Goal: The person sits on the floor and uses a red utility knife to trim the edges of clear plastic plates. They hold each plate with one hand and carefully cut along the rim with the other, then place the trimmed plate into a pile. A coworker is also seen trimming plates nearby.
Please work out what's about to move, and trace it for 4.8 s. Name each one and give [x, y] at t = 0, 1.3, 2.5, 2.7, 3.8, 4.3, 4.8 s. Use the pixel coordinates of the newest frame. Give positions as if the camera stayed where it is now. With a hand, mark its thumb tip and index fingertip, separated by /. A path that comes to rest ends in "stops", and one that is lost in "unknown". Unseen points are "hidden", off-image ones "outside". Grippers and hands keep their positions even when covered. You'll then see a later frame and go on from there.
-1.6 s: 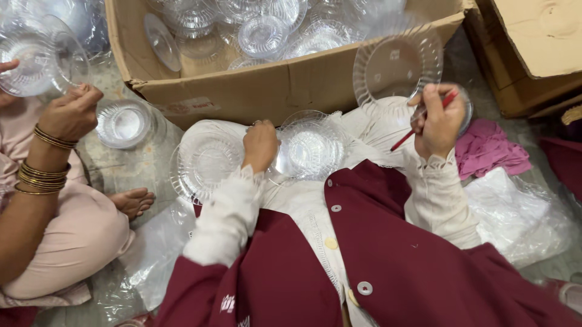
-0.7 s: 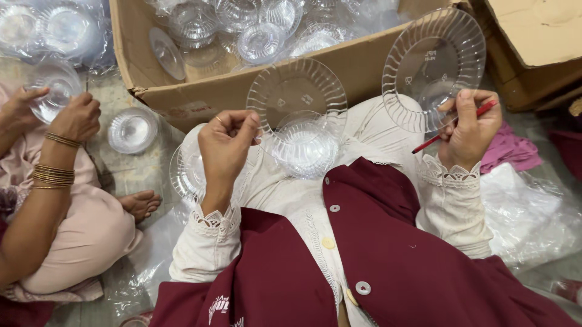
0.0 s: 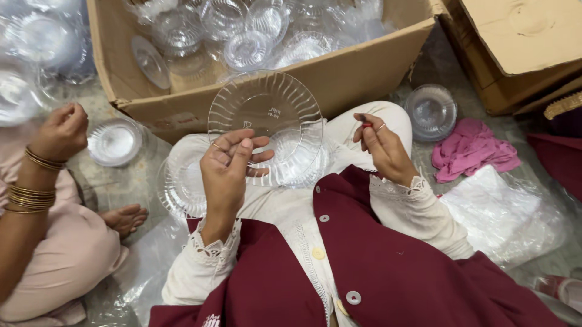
red utility knife: [367, 129] [325, 133] [318, 132] [315, 132] [304, 138] [309, 126] [308, 133]
clear plastic plate: [266, 123] [264, 120] [262, 108] [259, 106] [255, 100] [249, 110] [250, 110]
left hand: [246, 142]/[250, 134] [246, 134]/[249, 127] [252, 128]/[252, 118] [251, 128]/[251, 119] [254, 128]/[251, 118] [257, 140]/[271, 154] [265, 142]/[278, 154]
right hand: [369, 131]/[358, 119] [310, 165]/[326, 134] [297, 150]/[317, 128] [294, 152]/[314, 128] [282, 146]/[304, 132] [289, 155]/[312, 128] [290, 155]/[307, 127]

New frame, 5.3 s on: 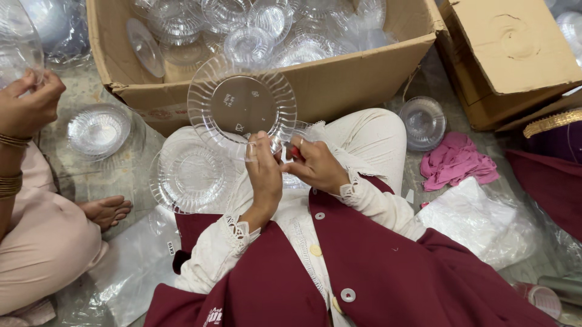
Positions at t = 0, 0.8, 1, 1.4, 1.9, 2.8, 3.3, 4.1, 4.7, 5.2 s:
red utility knife: [294, 153] [328, 131] [324, 134] [314, 142] [296, 161] [351, 143] [333, 135] [332, 143] [317, 109] [328, 137]
clear plastic plate: [242, 107] [265, 126] [267, 123] [263, 111] [258, 98] [304, 132] [291, 157] stops
clear plastic plate: [193, 173] [193, 173] [193, 173] [193, 173] [193, 173] [193, 173] [195, 169] [262, 139] [283, 158] [245, 115]
left hand: [262, 135]/[273, 146] [243, 135]/[252, 131] [246, 134]/[255, 130] [245, 128]/[251, 121] [251, 125]/[254, 112] [195, 132]/[210, 139] [149, 159]/[146, 162] [210, 140]/[222, 133] [261, 135]/[271, 133] [220, 124]/[233, 124]
right hand: [281, 161]/[297, 151] [307, 172]/[319, 126] [310, 171]/[320, 133] [300, 159]/[312, 136] [281, 182]/[293, 165] [333, 143]/[332, 141] [312, 142]/[326, 123] [313, 136]/[311, 141] [304, 117]/[312, 117] [312, 158]/[315, 126]

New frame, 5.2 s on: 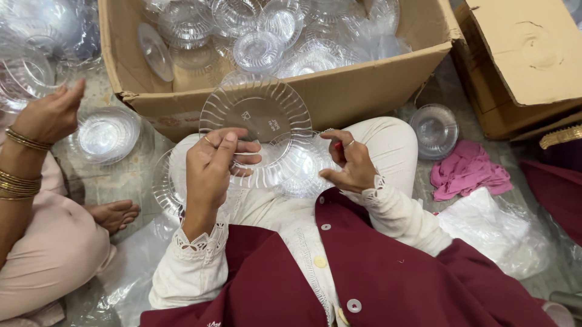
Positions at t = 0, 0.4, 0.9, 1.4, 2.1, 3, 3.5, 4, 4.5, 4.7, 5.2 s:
red utility knife: [337, 148] [322, 138] [319, 143] [314, 143] [301, 143] [291, 145] [337, 122] [323, 128] [319, 135] stops
clear plastic plate: [256, 130] [263, 131] [259, 119] [256, 114] [252, 107] [250, 107] [278, 115] [263, 125] [257, 119] [257, 119] [255, 114]
left hand: [229, 135]/[242, 134] [236, 138]/[247, 135] [238, 133]/[248, 127] [235, 131]/[246, 123] [240, 129]/[246, 117] [250, 135]/[260, 121] [251, 131]/[254, 117] [242, 137]/[250, 129] [241, 135]/[248, 128] stops
right hand: [321, 169]/[325, 136] [305, 175]/[317, 134] [298, 167]/[320, 146] [294, 159]/[307, 136] [289, 145]/[305, 146] [278, 148]/[291, 145] [314, 113]/[316, 116] [305, 170]/[318, 123] [305, 159]/[316, 132] [303, 156]/[310, 132] [292, 163]/[315, 136]

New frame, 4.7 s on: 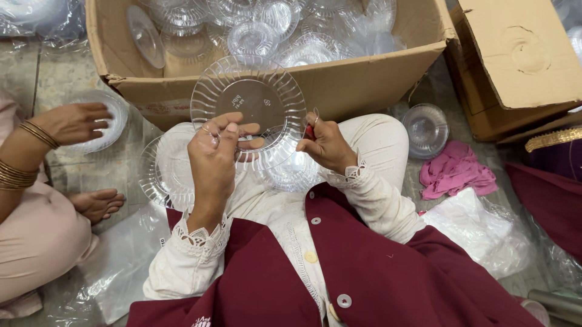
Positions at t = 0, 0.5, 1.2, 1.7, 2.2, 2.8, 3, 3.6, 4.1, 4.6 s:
red utility knife: [309, 133] [308, 128] [295, 135] [289, 137] [331, 139] [352, 134] [315, 139] [318, 138] [318, 149] [334, 150]
clear plastic plate: [248, 109] [246, 104] [238, 97] [234, 98] [277, 113] [291, 163] stops
clear plastic plate: [183, 173] [183, 173] [183, 173] [183, 173] [183, 173] [188, 166] [195, 165] [264, 134] [253, 128] [262, 133]
left hand: [233, 126]/[238, 117] [233, 124]/[239, 114] [233, 123]/[234, 110] [235, 126]/[236, 110] [251, 137]/[261, 128] [165, 157]/[136, 158] [171, 162]/[162, 167] [172, 168]/[175, 170] [258, 167]/[245, 143] [247, 154]/[254, 148]
right hand: [295, 149]/[302, 126] [282, 156]/[308, 129] [273, 149]/[295, 131] [271, 144]/[290, 139] [314, 126]/[315, 128] [327, 138]/[349, 125] [297, 145]/[307, 137] [299, 134]/[301, 137] [305, 147]/[305, 146] [316, 177]/[324, 146]

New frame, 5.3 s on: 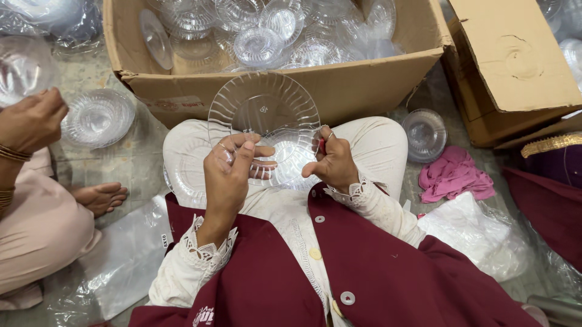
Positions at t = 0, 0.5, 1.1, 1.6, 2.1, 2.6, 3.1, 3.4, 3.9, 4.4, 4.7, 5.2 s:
red utility knife: [321, 146] [311, 150] [308, 144] [326, 112] [311, 146] [309, 144] [285, 153] [323, 130] [313, 140] [312, 147] [346, 143] [311, 139]
clear plastic plate: [264, 123] [255, 116] [239, 107] [267, 124] [260, 120] [256, 114] [247, 98] [273, 103] [262, 111] [261, 109] [300, 129] [288, 161]
clear plastic plate: [202, 171] [202, 171] [202, 171] [202, 171] [202, 171] [202, 171] [202, 171] [202, 171] [202, 171] [202, 171] [202, 171] [200, 153]
left hand: [249, 143]/[257, 139] [246, 143]/[251, 136] [239, 138]/[244, 126] [245, 129]/[257, 120] [233, 130]/[245, 119] [233, 126]/[239, 112] [236, 127]/[232, 109] [255, 124]/[263, 111] [235, 122]/[246, 116] [240, 130]/[251, 122] [182, 137]/[163, 130] [165, 156]/[169, 161]
right hand: [307, 175]/[318, 148] [291, 169]/[310, 148] [289, 145]/[293, 150] [310, 111]/[315, 114] [294, 170]/[308, 144] [292, 160]/[306, 140] [270, 168]/[285, 150] [309, 119]/[309, 124] [286, 168]/[311, 134] [296, 148]/[299, 141] [325, 138]/[331, 142] [293, 143]/[299, 134]

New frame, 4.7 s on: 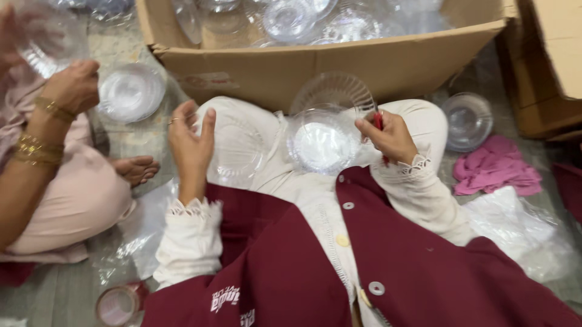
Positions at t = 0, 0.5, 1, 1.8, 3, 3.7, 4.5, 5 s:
red utility knife: [379, 127] [342, 122] [346, 130] [345, 125] [345, 118] [339, 120] [328, 122] [315, 122]
clear plastic plate: [333, 111] [319, 145] stops
clear plastic plate: [231, 150] [230, 131] [279, 120] [283, 115] [282, 96] [281, 94] [277, 88] [269, 84]
left hand: [211, 115]/[193, 107] [195, 133]/[198, 138] [243, 133]/[254, 121] [269, 136]/[277, 130] [272, 116]/[278, 109] [274, 117]/[279, 109] [274, 114]/[276, 105] [272, 109]/[272, 98]
right hand: [357, 122]/[363, 125] [323, 125]/[330, 116] [326, 121]/[324, 127] [335, 160]/[342, 127] [319, 148]/[343, 119] [317, 145]/[339, 120] [305, 143]/[328, 118] [298, 132]/[318, 122]

